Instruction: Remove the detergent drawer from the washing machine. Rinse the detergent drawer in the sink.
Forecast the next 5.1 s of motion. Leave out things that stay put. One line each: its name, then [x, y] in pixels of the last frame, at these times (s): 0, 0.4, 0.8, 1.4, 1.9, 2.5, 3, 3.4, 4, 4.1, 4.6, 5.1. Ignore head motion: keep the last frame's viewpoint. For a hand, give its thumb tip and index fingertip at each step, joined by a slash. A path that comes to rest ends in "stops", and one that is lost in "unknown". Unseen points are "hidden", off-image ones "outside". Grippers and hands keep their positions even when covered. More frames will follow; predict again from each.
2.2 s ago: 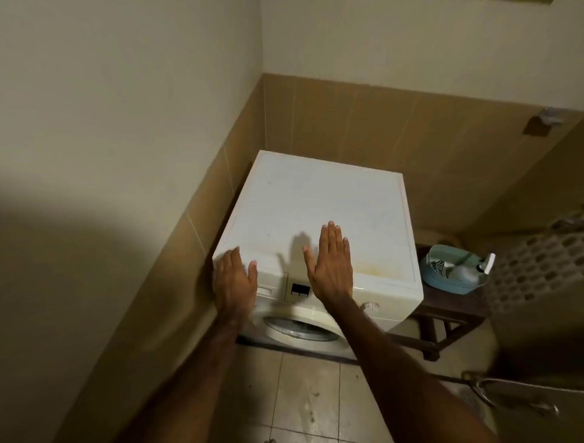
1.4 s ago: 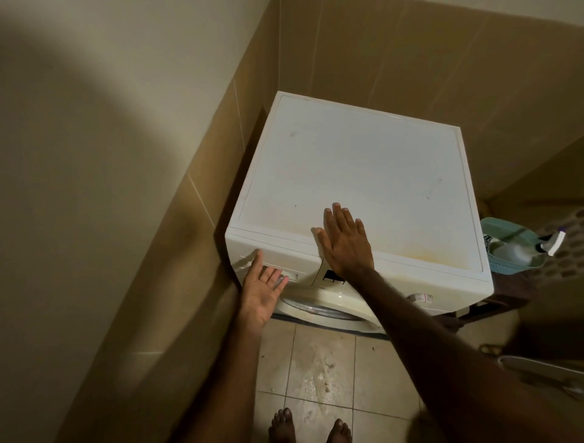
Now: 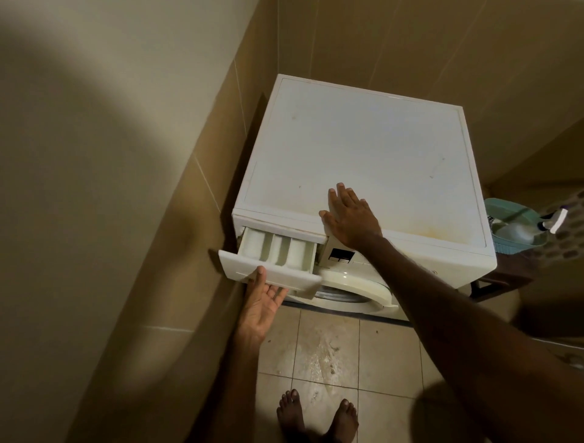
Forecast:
white detergent drawer with blue insert: [274, 258] [270, 270] [269, 271] [272, 271] [271, 267] [270, 274] [283, 309] [354, 334] outside outside outside hidden
left hand: [267, 268]/[266, 266] [258, 295]/[257, 291] [260, 299]/[260, 289] [252, 290]/[261, 289] [252, 281]/[260, 289] [262, 296]/[260, 299] [268, 345]/[269, 341] [341, 377]/[333, 362] outside outside outside unknown
right hand: [325, 212]/[334, 191] [325, 213]/[335, 195] [331, 209]/[334, 201] [283, 237]/[285, 272] [283, 259]/[284, 238] [277, 268]/[281, 247] [288, 308]/[294, 282] [373, 310]/[369, 338] outside outside outside unknown

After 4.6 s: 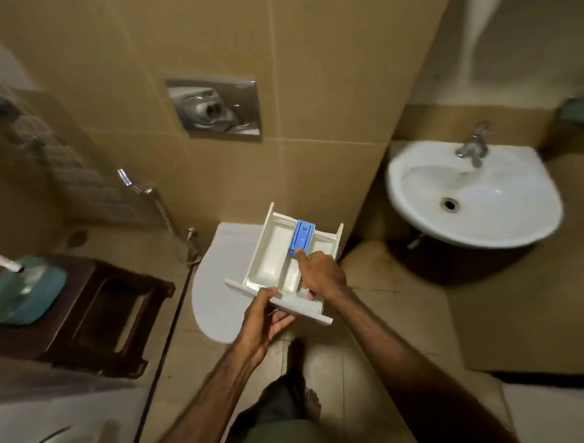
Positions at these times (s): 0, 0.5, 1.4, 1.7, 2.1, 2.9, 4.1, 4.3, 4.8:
white detergent drawer with blue insert: [290, 263] [386, 212] [498, 199] [500, 199] [502, 188] [528, 189] [515, 180] [517, 176] [508, 184]
left hand: [278, 292]/[283, 293] [368, 222]/[369, 228] [480, 184]/[465, 204] [488, 186]/[477, 207] [481, 176]/[479, 205] [508, 137]/[490, 147] [501, 150]/[483, 164] [494, 151]/[480, 169] [488, 153]/[472, 181]
right hand: [300, 248]/[305, 275] [399, 204]/[395, 228] [545, 189]/[566, 199] [540, 204]/[537, 209] [532, 198]/[529, 198] [556, 158]/[550, 169] outside [568, 157]/[553, 177] [550, 170]/[535, 186]

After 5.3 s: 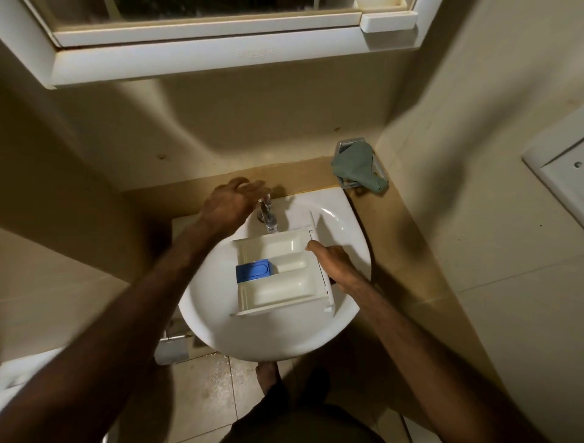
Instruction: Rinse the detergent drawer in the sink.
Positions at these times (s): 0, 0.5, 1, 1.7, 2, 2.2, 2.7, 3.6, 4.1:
white detergent drawer with blue insert: [277, 270] [268, 271] [265, 270] [270, 272] [263, 271] [267, 271] [260, 269] [268, 273] [261, 273]
left hand: [254, 205]/[266, 190] [276, 199]/[275, 193] [265, 200]/[266, 194] [266, 263]/[281, 252] [266, 260]/[275, 249] [263, 262]/[282, 249] [267, 259]/[279, 242] [260, 242]/[255, 249] [273, 239]/[271, 241]
right hand: [306, 245]/[308, 263] [296, 244]/[298, 261] [291, 243]/[293, 262] [295, 254]/[300, 270] [293, 258]/[298, 273] [294, 256]/[297, 272] [290, 256]/[292, 274] [298, 251]/[301, 273] [287, 245]/[294, 263]

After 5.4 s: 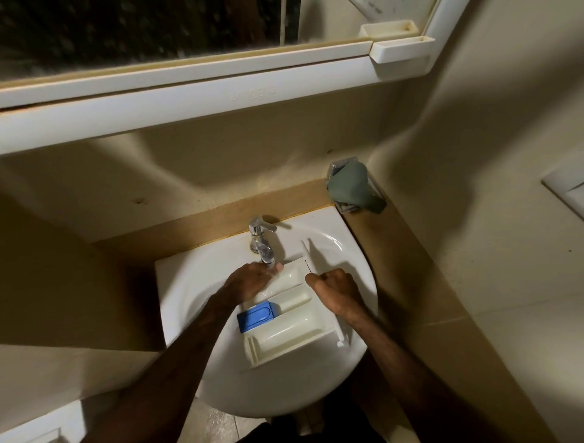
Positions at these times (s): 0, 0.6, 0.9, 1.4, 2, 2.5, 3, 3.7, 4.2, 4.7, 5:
white detergent drawer with blue insert: [283, 308] [288, 303] [290, 300] [276, 296] [271, 296] [269, 298] [277, 296] [288, 293] [294, 296] [309, 299] [308, 301]
left hand: [283, 263]/[269, 284] [267, 276]/[254, 269] [267, 271]/[256, 264] [262, 301]/[258, 281] [285, 288]/[282, 282] [278, 289]/[290, 280] [253, 283]/[254, 283] [255, 258]/[255, 275] [267, 271]/[263, 285] [272, 272]/[276, 285] [268, 273]/[261, 274]
right hand: [308, 277]/[319, 296] [318, 273]/[327, 293] [322, 275]/[333, 293] [310, 288]/[305, 289] [307, 290]/[302, 292] [304, 290]/[300, 294] [317, 285]/[317, 298] [327, 278]/[328, 299] [330, 270]/[337, 293] [339, 272]/[344, 292] [342, 273]/[345, 286]

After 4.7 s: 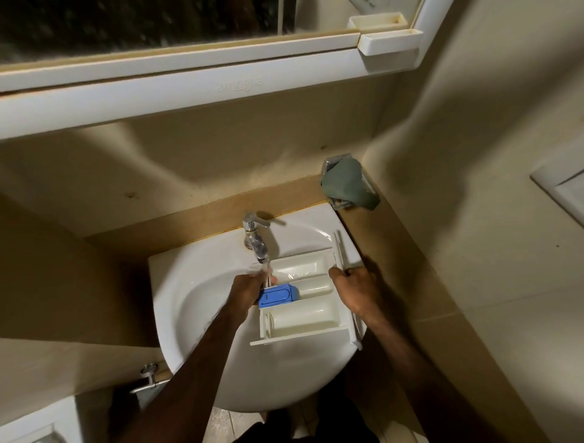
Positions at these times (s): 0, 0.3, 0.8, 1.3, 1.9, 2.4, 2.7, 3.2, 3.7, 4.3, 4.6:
white detergent drawer with blue insert: [304, 295] [302, 297] [301, 288] [276, 281] [256, 297] [258, 301] [271, 307] [289, 307] stops
left hand: [267, 268]/[271, 281] [263, 269]/[256, 270] [255, 267]/[256, 264] [235, 268]/[238, 272] [225, 285]/[217, 289] [228, 284]/[228, 286] [248, 278]/[240, 287] [265, 266]/[257, 263] [268, 281]/[260, 268] [279, 306]/[276, 283] [285, 301]/[273, 272]
right hand: [334, 268]/[338, 288] [336, 269]/[340, 282] [338, 264]/[336, 273] [314, 267]/[309, 282] [294, 293]/[286, 300] [291, 288]/[288, 302] [314, 296]/[312, 314] [320, 317]/[318, 328] [308, 324]/[305, 333] stops

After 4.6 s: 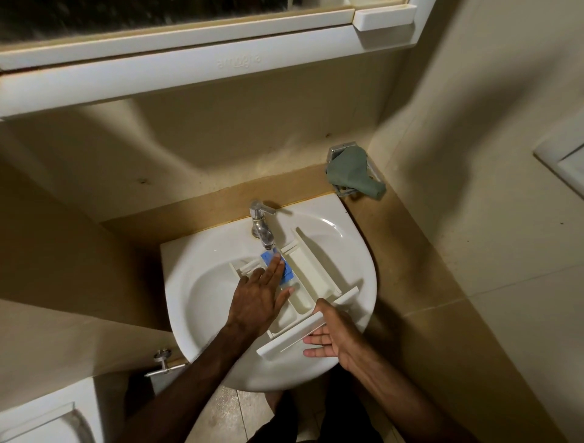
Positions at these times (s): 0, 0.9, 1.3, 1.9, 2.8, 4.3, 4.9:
left hand: [290, 287]/[279, 260] [291, 301]/[286, 298] [312, 310]/[299, 315] [308, 305]/[302, 303] [301, 295]/[302, 295] [319, 293]/[296, 304] [312, 296]/[303, 302]
right hand: [313, 310]/[308, 318] [313, 311]/[307, 321] [313, 310]/[307, 321] [313, 310]/[307, 322] [315, 309]/[306, 321] [316, 296]/[310, 313] [317, 300]/[310, 313]

